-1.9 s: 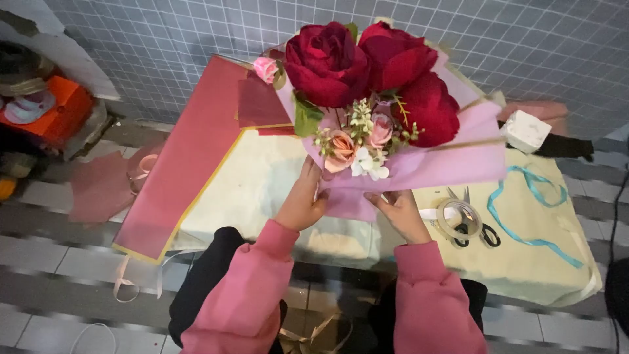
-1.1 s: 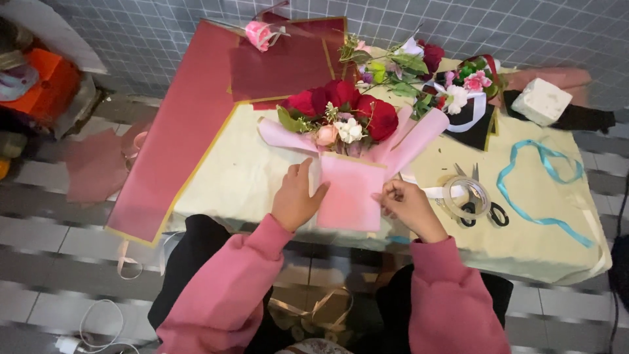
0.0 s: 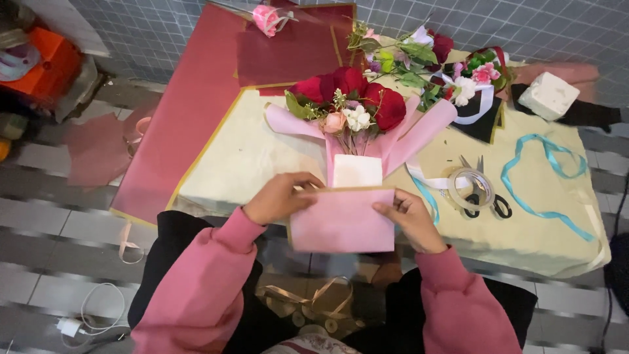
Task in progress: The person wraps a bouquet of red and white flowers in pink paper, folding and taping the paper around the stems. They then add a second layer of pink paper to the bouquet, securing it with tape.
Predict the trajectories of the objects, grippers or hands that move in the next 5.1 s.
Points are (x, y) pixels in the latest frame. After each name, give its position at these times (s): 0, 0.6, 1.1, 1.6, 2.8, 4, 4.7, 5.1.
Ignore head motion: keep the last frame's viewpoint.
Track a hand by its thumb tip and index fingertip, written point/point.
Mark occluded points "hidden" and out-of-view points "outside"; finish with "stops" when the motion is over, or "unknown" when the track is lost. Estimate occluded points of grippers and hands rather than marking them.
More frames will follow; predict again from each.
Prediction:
flower bouquet wrapped in pink paper: (354, 128) (354, 128) (354, 128) (358, 130) (357, 139) (357, 103) (333, 156) (330, 158)
folded pink paper sheet with gold edge: (342, 219) (360, 191) (369, 197) (464, 167) (477, 183) stops
left hand: (314, 201)/(325, 186) (326, 172)/(323, 171) (328, 167)/(318, 138) (359, 179)/(324, 143) (311, 160)/(302, 151) (211, 123)/(208, 105) (252, 183)/(239, 184) (251, 178)/(230, 188)
right hand: (367, 205)/(374, 205) (393, 180)/(394, 179) (408, 180)/(409, 171) (493, 176)/(486, 181) (371, 202)/(390, 187) (385, 188)/(400, 166) (334, 246)/(351, 211) (348, 226)/(348, 200)

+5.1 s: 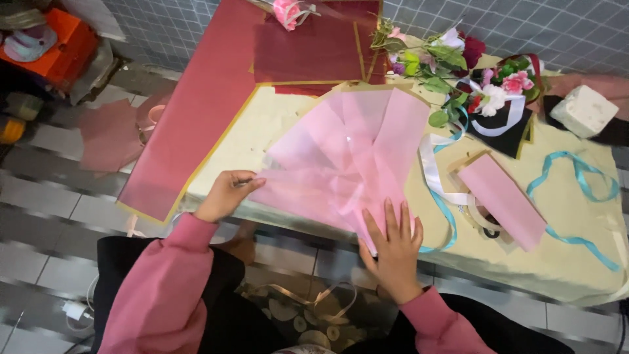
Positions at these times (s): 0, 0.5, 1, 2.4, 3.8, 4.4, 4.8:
folded pink paper sheet with gold edge: (500, 201) (500, 201) (500, 201) (500, 201) (500, 201) (496, 186) (529, 169)
left hand: (264, 179)/(243, 188) (254, 197)/(224, 202) (258, 182)/(257, 178) (262, 176)/(259, 181) (380, 89)/(375, 78) (406, 298)/(435, 252) (385, 243)/(412, 230)
right hand: (362, 237)/(365, 210) (366, 245)/(364, 226) (370, 247)/(366, 231) (362, 252)/(364, 236) (349, 234)/(350, 199) (490, 229)/(505, 184) (559, 206)/(557, 186)

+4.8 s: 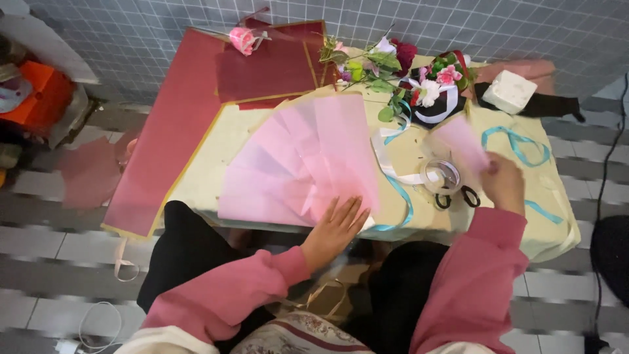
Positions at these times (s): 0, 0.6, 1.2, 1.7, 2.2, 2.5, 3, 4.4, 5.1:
folded pink paper sheet with gold edge: (462, 146) (518, 181) stops
roll of clear tape: (441, 176) (434, 177) (341, 166) (311, 168) (315, 175) (314, 193) (307, 226) (295, 247) (294, 247)
black-handled scissors: (455, 187) (455, 187) (455, 187) (455, 187) (455, 187) (455, 187) (455, 187) (464, 191) (372, 230)
left hand: (348, 227)/(368, 210) (299, 239)/(331, 226) (338, 220)/(322, 140) (334, 203)/(326, 141) (332, 214)/(335, 152) (323, 237)/(340, 164) (333, 217)/(341, 220) (324, 218)/(337, 195) (326, 222)/(338, 196)
right hand: (487, 171)/(485, 156) (429, 184)/(433, 182) (340, 193)/(344, 180) (320, 182)/(326, 157) (332, 170)/(334, 169) (360, 149)/(358, 157) (348, 166)/(344, 164) (461, 195)/(470, 189) (362, 257)/(370, 243)

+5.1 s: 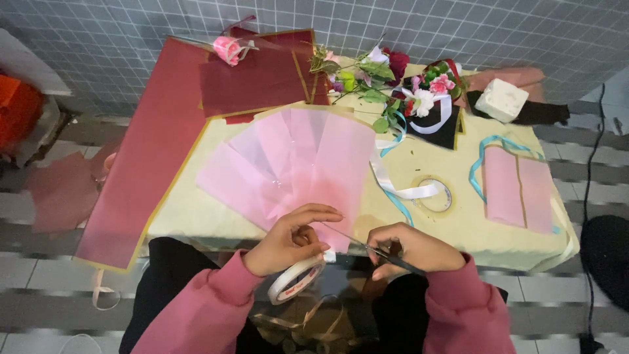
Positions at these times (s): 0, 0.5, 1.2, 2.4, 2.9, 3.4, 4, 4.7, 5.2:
roll of clear tape: (297, 279) (299, 270) (310, 253) (393, 170) (415, 158) stops
black-handled scissors: (378, 253) (384, 249) (436, 186) hidden (427, 194) stops
left hand: (329, 246)/(340, 218) (325, 250)/(335, 211) (328, 237)/(329, 191) (288, 179)/(308, 183) (312, 181)/(326, 193) (323, 173)/(323, 160) (336, 183)/(311, 139) (335, 189)/(317, 141) (334, 190)/(318, 141)
right hand: (369, 282)/(375, 265) (379, 279)/(377, 254) (430, 190)/(438, 178) (380, 169)/(382, 152) (327, 186)/(323, 178) (339, 123)/(344, 123) (324, 140)/(328, 128) (322, 142)/(332, 123) (326, 129)/(343, 114)

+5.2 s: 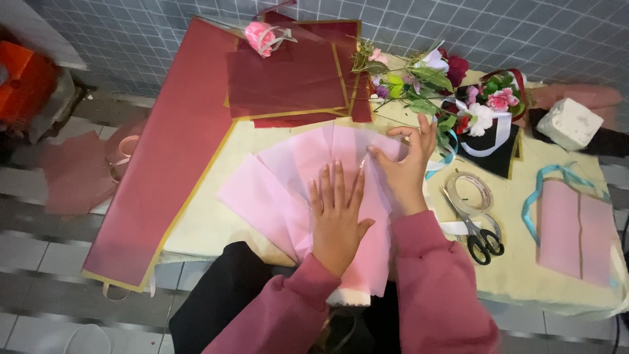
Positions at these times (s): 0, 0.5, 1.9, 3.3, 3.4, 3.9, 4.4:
roll of clear tape: (469, 192) (469, 192) (370, 227) (366, 325) (359, 335) (350, 341) (350, 345)
left hand: (372, 223)/(362, 169) (377, 222)/(354, 173) (393, 284)/(383, 201) (406, 325)/(420, 285) (400, 312)/(423, 285) (389, 311)/(416, 290) (394, 311)/(418, 293)
right hand: (369, 150)/(392, 136) (365, 180)/(387, 134) (397, 252)/(402, 219) (414, 257)/(415, 253) (412, 259)/(411, 255) (474, 243)/(475, 217) (479, 249)/(475, 227)

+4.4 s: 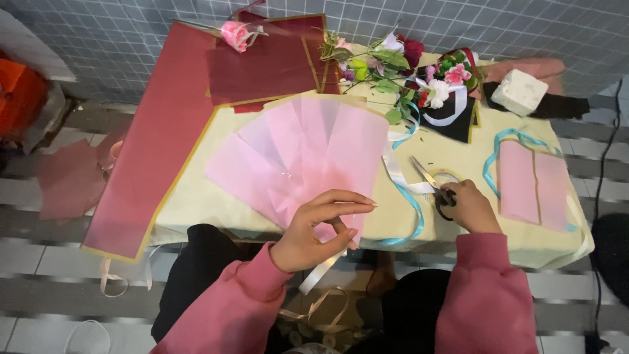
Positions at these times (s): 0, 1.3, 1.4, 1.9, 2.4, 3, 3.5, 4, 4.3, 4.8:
roll of clear tape: (322, 270) (329, 261) (328, 262) (340, 248) (422, 191) (455, 168) stops
black-handled scissors: (437, 189) (405, 248) (409, 250) (445, 188) stops
left hand: (355, 231)/(371, 210) (359, 235)/(373, 208) (357, 232)/(371, 204) (367, 229)/(374, 194) (342, 209)/(339, 153) (324, 193)/(307, 140) (290, 168)/(276, 133) (282, 162)/(264, 124) (272, 161)/(247, 121) (251, 174)/(234, 133)
right hand: (448, 208)/(444, 189) (400, 274)/(406, 263) (407, 278)/(408, 257) (429, 211)/(428, 185) (428, 208)/(423, 193) (350, 176)/(350, 161) (328, 153)/(328, 148) (320, 148)/(315, 157) (310, 157)/(306, 166) (287, 172)/(286, 178)

